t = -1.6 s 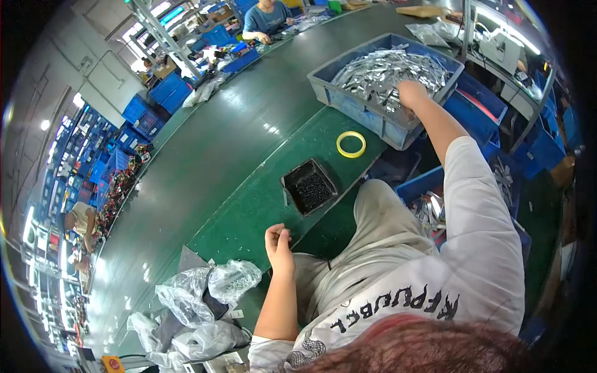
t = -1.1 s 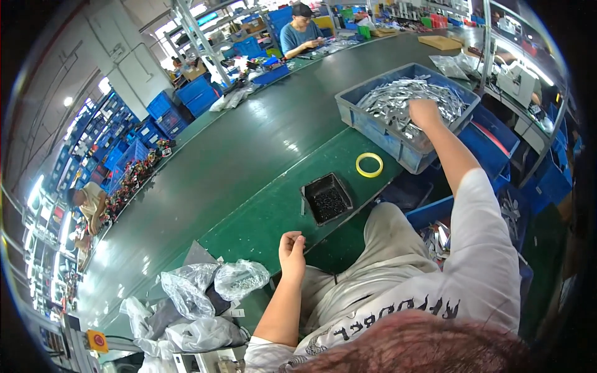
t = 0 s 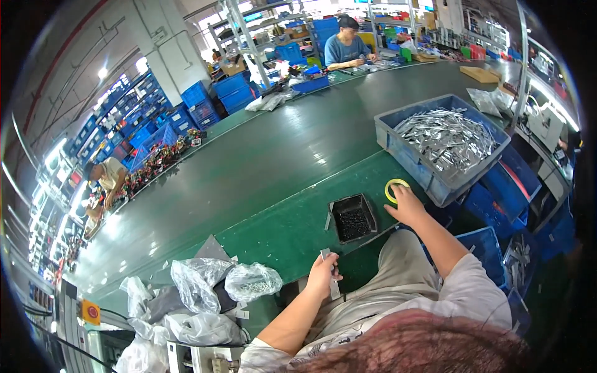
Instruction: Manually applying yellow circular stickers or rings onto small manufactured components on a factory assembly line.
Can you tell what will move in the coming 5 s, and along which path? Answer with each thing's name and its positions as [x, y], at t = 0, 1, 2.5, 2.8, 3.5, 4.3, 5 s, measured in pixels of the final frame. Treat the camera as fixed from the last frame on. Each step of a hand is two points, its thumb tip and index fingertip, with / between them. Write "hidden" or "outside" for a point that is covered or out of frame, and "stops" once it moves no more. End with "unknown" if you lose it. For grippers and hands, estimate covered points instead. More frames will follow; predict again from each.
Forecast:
yellow tape roll: [397, 191] [370, 236] [361, 255] [362, 255] [354, 264] stops
left hand: [333, 254]/[335, 257] [354, 273]/[347, 263] [353, 273]/[350, 266] unknown
right hand: [387, 206]/[393, 186] [376, 256]/[373, 249] [369, 278]/[366, 271] [366, 277]/[361, 271] [365, 286]/[358, 281] [362, 283]/[362, 288] [363, 278]/[362, 288]

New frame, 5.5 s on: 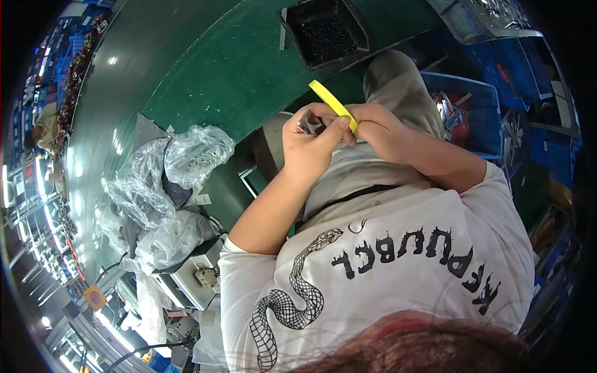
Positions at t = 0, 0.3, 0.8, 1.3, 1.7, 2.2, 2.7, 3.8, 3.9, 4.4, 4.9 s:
yellow tape roll: [334, 105] [333, 102] [329, 99] [344, 87] [344, 88] [344, 93] [344, 94] [346, 94] [346, 94] [360, 98] [352, 125]
flat silver metal strip: [312, 124] [308, 121] [301, 119] [314, 126] [322, 125] [322, 125] [323, 126] [329, 123] [327, 122] [336, 122] [319, 116]
left hand: [345, 119]/[343, 119] [340, 115]/[339, 114] [316, 100]/[313, 102] [329, 111]/[328, 101] [332, 116]/[333, 103] [329, 118]/[329, 104] [334, 114]/[329, 105] [328, 118]/[327, 106] [329, 118]/[326, 107] [344, 129]/[339, 123] [340, 128]/[337, 129]
right hand: [357, 130]/[349, 137] [350, 128]/[341, 138] [351, 123]/[338, 105] [358, 116]/[346, 96] [357, 117]/[345, 97] [358, 121]/[345, 102] [358, 121]/[346, 104] [355, 121]/[344, 104] [355, 121]/[343, 104] [356, 123]/[345, 103] [356, 130]/[349, 124]

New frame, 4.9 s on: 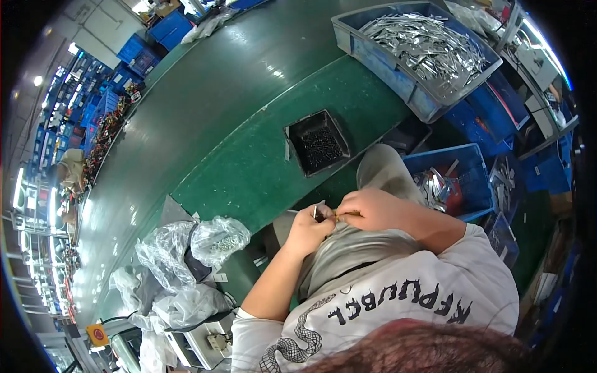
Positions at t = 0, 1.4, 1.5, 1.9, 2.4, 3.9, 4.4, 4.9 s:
yellow tape roll: [341, 217] [355, 199] stops
flat silver metal strip: [316, 213] [331, 208] stops
left hand: [333, 221]/[331, 221] [333, 208]/[337, 209] [333, 209]/[337, 209] [332, 208]/[336, 208] stops
right hand: [345, 221]/[339, 217] [343, 202]/[344, 200] stops

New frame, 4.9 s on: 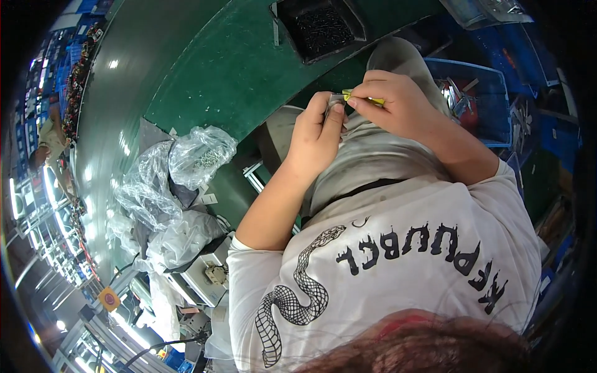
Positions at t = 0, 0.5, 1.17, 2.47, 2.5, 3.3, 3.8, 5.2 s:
flat silver metal strip: [335, 106] [336, 106] [335, 108] [330, 129] [330, 130] [327, 122] [330, 125] [326, 138]
left hand: [340, 106]/[342, 106] [341, 107]/[343, 106] [342, 110]/[342, 107] [344, 111]/[334, 108] [346, 112]/[334, 107] [331, 100]/[335, 91] [327, 99]/[336, 92] [343, 111]/[329, 94]
right hand: [357, 103]/[354, 97] [357, 103]/[354, 97] [357, 104]/[355, 99] [375, 115]/[354, 104] [375, 115]/[354, 104] [376, 110]/[354, 95] [377, 106]/[353, 92] [372, 115]/[347, 100]

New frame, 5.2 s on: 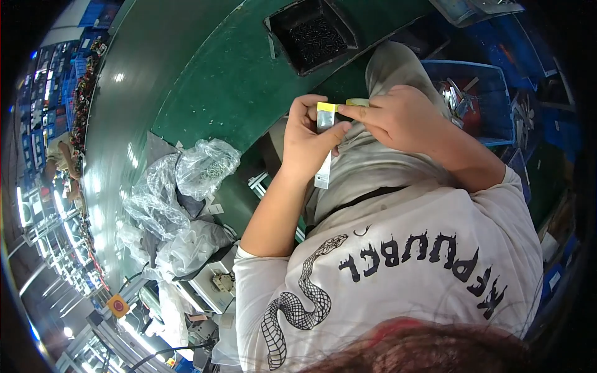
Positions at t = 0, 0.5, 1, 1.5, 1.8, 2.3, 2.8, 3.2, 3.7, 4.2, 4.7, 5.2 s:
yellow tape roll: [364, 104] [361, 102] [359, 102] [359, 98] [361, 98] [362, 95] [362, 95] [363, 95] [343, 78] [316, 17] [328, 9] [319, 17]
flat silver metal strip: [325, 145] [323, 117] [326, 111] [326, 125] [327, 132] [328, 132] [327, 133] [327, 131] [311, 114] [266, 47] [265, 37] [258, 36]
left hand: [340, 118]/[326, 102] [334, 116]/[320, 106] [331, 117]/[322, 103] [327, 110]/[327, 103] [327, 111]/[327, 101] [324, 110]/[328, 101] [324, 111]/[328, 103] [325, 107]/[327, 104] [307, 89]/[310, 93] [263, 29]/[265, 36] [266, 24]/[265, 32] [259, 23]/[256, 33]
right hand: [368, 120]/[343, 107] [367, 117]/[342, 103] [366, 118]/[339, 102] [366, 116]/[340, 101] [368, 116]/[344, 101] [368, 115]/[345, 100] [368, 116]/[344, 102] [367, 115]/[344, 104] [353, 101]/[323, 94] [316, 30]/[289, 24] [320, 32]/[308, 24] [308, 42]/[288, 29]

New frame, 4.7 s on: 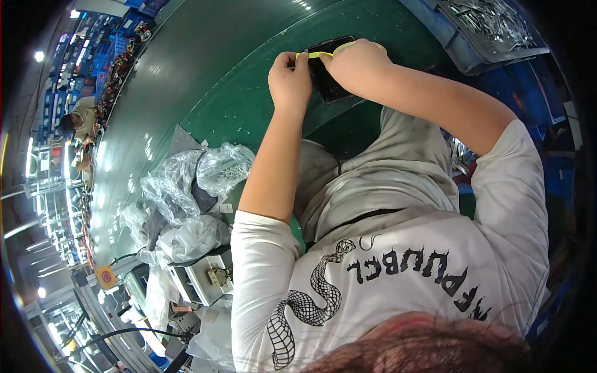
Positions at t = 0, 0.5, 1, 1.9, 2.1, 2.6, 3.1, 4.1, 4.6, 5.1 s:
yellow tape roll: [356, 50] [348, 55] [365, 52] [404, 48] [404, 48] [404, 48] [404, 48] [404, 48] [401, 47] [405, 39]
flat silver metal strip: [300, 65] [295, 63] [282, 114] [332, 156] [358, 149] hidden hidden hidden hidden hidden
flat silver metal strip: hidden hidden hidden hidden hidden hidden hidden [392, 132] [330, 118] [339, 125]
left hand: [303, 54]/[301, 61] [297, 52]/[293, 60] [272, 74]/[274, 85] [307, 132]/[308, 115] [325, 145]/[308, 107] [332, 134]/[310, 104] [340, 131]/[325, 102] [362, 150]/[357, 126] [337, 122]/[341, 123] [344, 126]/[345, 134]
right hand: [346, 70]/[338, 61] [335, 76]/[320, 61] [360, 73]/[338, 55] [343, 184]/[336, 173] [368, 160]/[363, 158] [497, 103]/[511, 97] [503, 33]/[503, 34] [411, 129]/[410, 118] [391, 52]/[396, 46] [396, 46]/[400, 48]

